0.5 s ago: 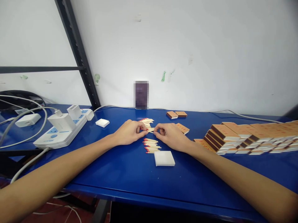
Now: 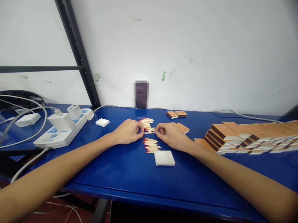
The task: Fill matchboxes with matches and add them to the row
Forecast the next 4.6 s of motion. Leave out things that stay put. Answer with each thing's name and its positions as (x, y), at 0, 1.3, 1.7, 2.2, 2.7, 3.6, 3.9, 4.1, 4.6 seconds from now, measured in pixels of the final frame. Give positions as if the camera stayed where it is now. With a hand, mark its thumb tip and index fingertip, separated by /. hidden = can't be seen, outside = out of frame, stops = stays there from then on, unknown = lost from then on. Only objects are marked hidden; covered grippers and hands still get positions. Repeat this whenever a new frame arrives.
left hand: (143, 133)/(142, 135) (145, 132)/(147, 133) stops

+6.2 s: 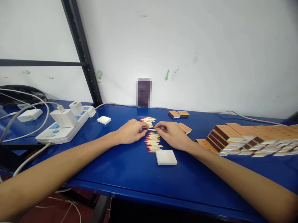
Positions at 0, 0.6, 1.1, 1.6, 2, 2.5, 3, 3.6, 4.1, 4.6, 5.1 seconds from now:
bunch of red-tipped matches: (153, 142) (153, 142) (153, 142) (153, 142) (153, 142) (153, 142) (153, 142) (153, 141) (154, 140) (153, 136) (153, 135)
left hand: (146, 131)/(149, 131) (145, 132)/(149, 133) (144, 130)/(147, 131) (144, 130)/(147, 130) (143, 130)/(147, 130) (144, 130)/(148, 130) (146, 133)/(151, 134) (153, 150)/(160, 128) (155, 151)/(161, 131) (154, 143)/(161, 134) (155, 139)/(160, 136)
right hand: (157, 128)/(154, 131) (158, 129)/(153, 129) (158, 129)/(153, 128) (158, 130)/(156, 132) (159, 129)/(157, 133) (159, 129)/(157, 132) (162, 129)/(156, 128) (159, 130)/(154, 129) (161, 139)/(153, 125) (158, 142)/(152, 128) (156, 137)/(151, 133)

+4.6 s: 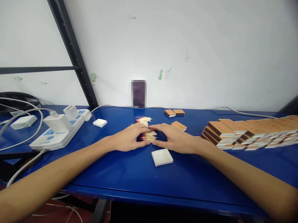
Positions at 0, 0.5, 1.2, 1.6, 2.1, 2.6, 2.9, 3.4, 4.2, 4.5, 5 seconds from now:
bunch of red-tipped matches: (149, 137) (148, 135) (148, 135) (149, 134) (149, 133) (150, 133) (154, 136) (161, 153) stops
left hand: (150, 143)/(157, 134) (150, 139)/(156, 137) (149, 137)/(153, 136) (149, 137)/(153, 136) (148, 136)/(152, 135) (150, 135)/(154, 134) (153, 139)/(158, 138) (165, 158)/(168, 156) (160, 155)/(166, 151) (160, 155)/(167, 151) (159, 153)/(167, 150)
right hand: (153, 143)/(148, 129) (152, 138)/(146, 134) (152, 137)/(149, 134) (153, 137)/(150, 133) (153, 136)/(148, 135) (153, 135)/(149, 134) (156, 139)/(154, 139) (165, 155)/(163, 156) (169, 155)/(165, 154) (168, 154)/(167, 156) (169, 154)/(169, 156)

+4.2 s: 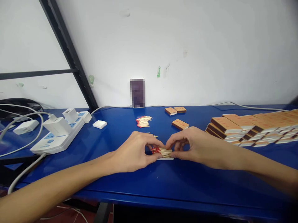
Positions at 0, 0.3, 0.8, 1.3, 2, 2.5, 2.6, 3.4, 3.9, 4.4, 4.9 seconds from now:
white matchbox tray: (165, 157) (165, 157) (165, 157) (165, 157) (165, 157) (165, 157) (165, 157) (165, 157) (165, 157) (160, 154) (159, 153)
few loose matches: (152, 135) (152, 135) (152, 135) (152, 135) (152, 135) (152, 135) (152, 135) (152, 135) (148, 139) (146, 139) (145, 139)
left hand: (161, 155)/(167, 151) (160, 155)/(168, 151) (160, 153)/(168, 149) (153, 156)/(148, 155) (153, 145)/(149, 149) (156, 149)/(152, 151) (156, 149)/(152, 151) (151, 138)/(147, 134) (147, 136)/(147, 139) (147, 137)/(148, 139) (144, 139)/(144, 140)
right hand: (171, 155)/(166, 154) (169, 153)/(168, 156) (170, 154)/(170, 156) (173, 156)/(174, 159) (173, 153)/(173, 156) (171, 154)/(171, 158) (171, 154)/(171, 157) (167, 146)/(163, 148) (162, 137)/(158, 135) (166, 154)/(166, 149) (165, 158)/(163, 156)

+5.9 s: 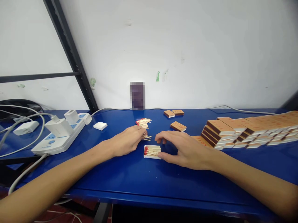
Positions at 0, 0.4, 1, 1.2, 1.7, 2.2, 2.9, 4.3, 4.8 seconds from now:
white matchbox tray: (153, 152) (153, 152) (153, 152) (153, 152) (153, 152) (152, 152) (152, 149) (152, 150) (151, 144)
orange matchbox sleeve: (178, 126) (178, 126) (178, 126) (178, 126) (178, 126) (178, 126) (178, 126) hidden (169, 134)
bunch of red-tipped matches: (152, 151) (152, 151) (153, 150) (153, 150) (153, 151) (152, 151) (152, 147) (152, 148) (151, 143)
few loose matches: (147, 138) (151, 147) hidden hidden hidden hidden hidden hidden hidden
left hand: (145, 136)/(145, 141) (152, 145)/(152, 149) (155, 148)/(157, 144) (150, 144)/(151, 146) (147, 141)/(149, 144) (151, 144)/(149, 145) (146, 135)/(143, 139) (154, 156)/(161, 147) (152, 149)/(159, 146)
right hand: (159, 155)/(157, 144) (166, 141)/(159, 143) (162, 147)/(162, 149) (161, 151)/(158, 148) (161, 160)/(160, 148) (159, 159)/(157, 148) (159, 156)/(158, 145) (170, 138)/(164, 134) (171, 138)/(162, 131)

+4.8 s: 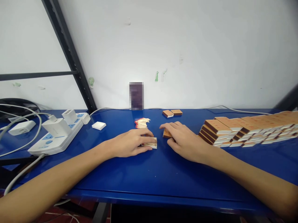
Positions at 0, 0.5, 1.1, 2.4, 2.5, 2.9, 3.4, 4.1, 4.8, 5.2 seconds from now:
orange matchbox sleeve: (168, 133) (165, 145) (163, 146) (188, 131) (194, 130) (198, 139) stops
white matchbox tray: (99, 126) (99, 126) (99, 126) (99, 126) (99, 126) (99, 126) (117, 132) (143, 141) (142, 145) (142, 145)
left hand: (151, 149)/(158, 145) (147, 146)/(146, 139) (148, 155)/(145, 146) (155, 151)/(158, 144) (152, 148)/(154, 145) (142, 138)/(140, 136) (108, 122)/(102, 122) (152, 143)/(141, 143) (133, 122)/(134, 123) (136, 131)/(137, 130)
right hand: (170, 137)/(161, 131) (162, 150)/(156, 140) (159, 154)/(155, 140) (191, 142)/(185, 134) (193, 142)/(195, 133) (195, 151)/(204, 137) (177, 119)/(181, 113) (164, 124)/(154, 121) (148, 128)/(146, 127) (147, 127)/(147, 130)

